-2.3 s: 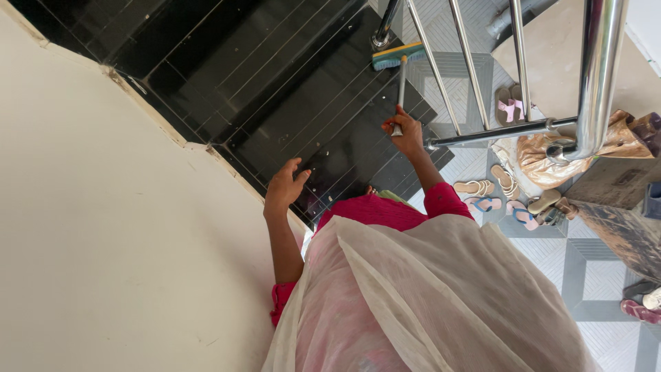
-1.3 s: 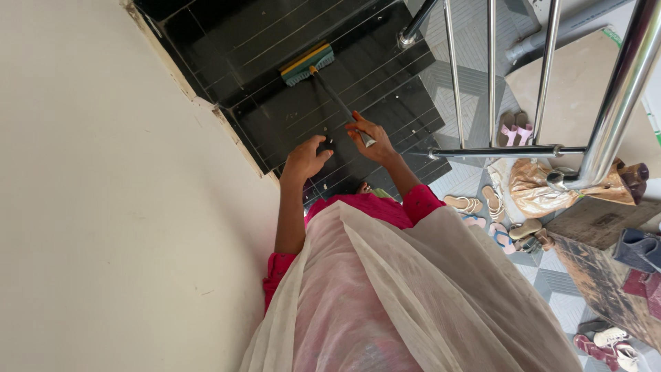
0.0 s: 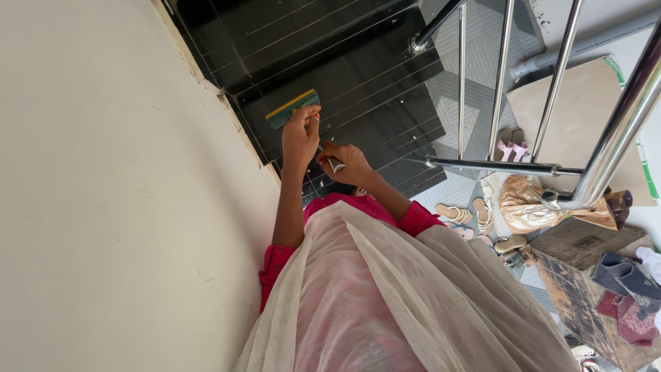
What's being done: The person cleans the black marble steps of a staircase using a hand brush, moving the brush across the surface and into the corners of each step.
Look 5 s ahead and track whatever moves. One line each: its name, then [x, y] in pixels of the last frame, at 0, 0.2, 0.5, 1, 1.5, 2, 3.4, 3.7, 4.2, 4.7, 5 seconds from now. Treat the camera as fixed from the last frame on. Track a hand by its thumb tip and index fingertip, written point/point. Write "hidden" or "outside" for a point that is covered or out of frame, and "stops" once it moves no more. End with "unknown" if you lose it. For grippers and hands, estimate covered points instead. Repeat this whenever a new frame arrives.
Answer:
teal and yellow scrub brush with metal handle: [295, 110] [294, 111] [283, 89] [305, 110] [295, 53] outside [252, 46] [237, 14] [220, 13] outside outside
left hand: [315, 117]/[318, 107] [316, 119]/[319, 110] [315, 119]/[318, 112] [317, 120]/[319, 112] [314, 116]/[315, 109] [310, 122]/[310, 111] [273, 102]/[286, 92] [278, 106]/[285, 100] [267, 103]/[278, 97] [270, 112]/[282, 107] [278, 111]/[288, 106]
right hand: [324, 165]/[321, 161] [316, 168]/[312, 160] [308, 164]/[309, 154] [316, 156]/[315, 150] [335, 139]/[333, 130] [301, 76]/[298, 69] [285, 118]/[281, 104] [283, 110]/[280, 96] [274, 114]/[268, 100] [343, 78]/[339, 74] [405, 26]/[404, 20]

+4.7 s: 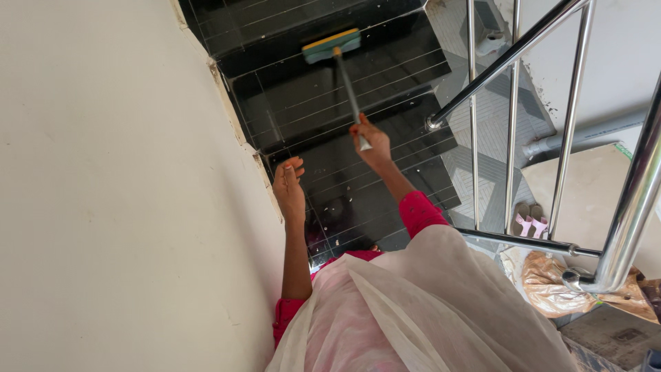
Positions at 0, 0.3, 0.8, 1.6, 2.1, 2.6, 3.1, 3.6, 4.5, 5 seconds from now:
teal and yellow scrub brush with metal handle: [338, 53] [424, 33] [357, 94] [321, 66] [293, 108] [290, 96] [276, 115] [271, 100] [278, 146] [284, 148]
left hand: [287, 164]/[298, 159] [295, 163]/[305, 158] [309, 161]/[319, 158] [305, 165]/[315, 162] [293, 160]/[303, 157] [298, 165]/[306, 161] [284, 165]/[295, 160] [284, 166]/[291, 159] [292, 165]/[301, 160] [296, 163]/[304, 159]
right hand: [356, 134]/[353, 130] [413, 92]/[413, 87] [328, 182]/[337, 178] [324, 139]/[332, 134] [308, 165]/[314, 158] [314, 172]/[320, 165] [295, 175]/[296, 166] [300, 175]/[296, 158] [297, 191]/[317, 190] [317, 196]/[322, 195]

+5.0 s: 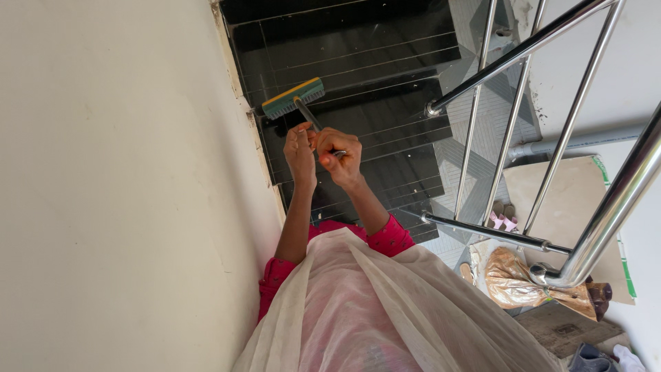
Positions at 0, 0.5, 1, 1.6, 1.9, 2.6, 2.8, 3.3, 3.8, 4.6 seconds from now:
teal and yellow scrub brush with metal handle: [297, 101] [303, 97] [305, 59] [330, 79] [325, 80] [335, 64] [329, 88] [342, 26] [319, 86] [306, 85]
right hand: [323, 156]/[326, 159] [314, 148]/[313, 163] [311, 132]/[309, 143] [348, 123]/[343, 147] [328, 134]/[335, 138] [344, 108]/[345, 122] [338, 121]/[342, 136] [347, 96]/[351, 106] [343, 117]/[341, 115] [314, 123]/[317, 125]

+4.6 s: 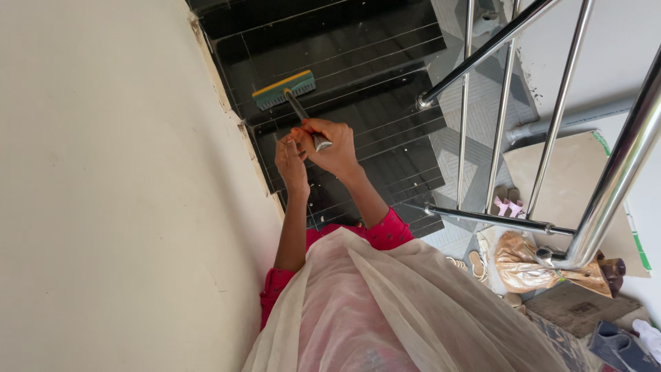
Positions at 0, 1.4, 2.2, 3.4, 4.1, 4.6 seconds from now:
teal and yellow scrub brush with metal handle: [288, 94] [281, 69] [269, 60] [277, 74] [287, 22] [287, 67]
left hand: [289, 139]/[296, 137] [294, 116]/[294, 111] [315, 109]/[319, 109] [310, 123]/[315, 124] [292, 131]/[296, 130] [290, 115]/[296, 115]
right hand: [300, 131]/[303, 132] [292, 119]/[294, 97] [327, 128]/[317, 133] [318, 156]/[311, 166] [309, 86]/[300, 96] [309, 158]/[303, 169]

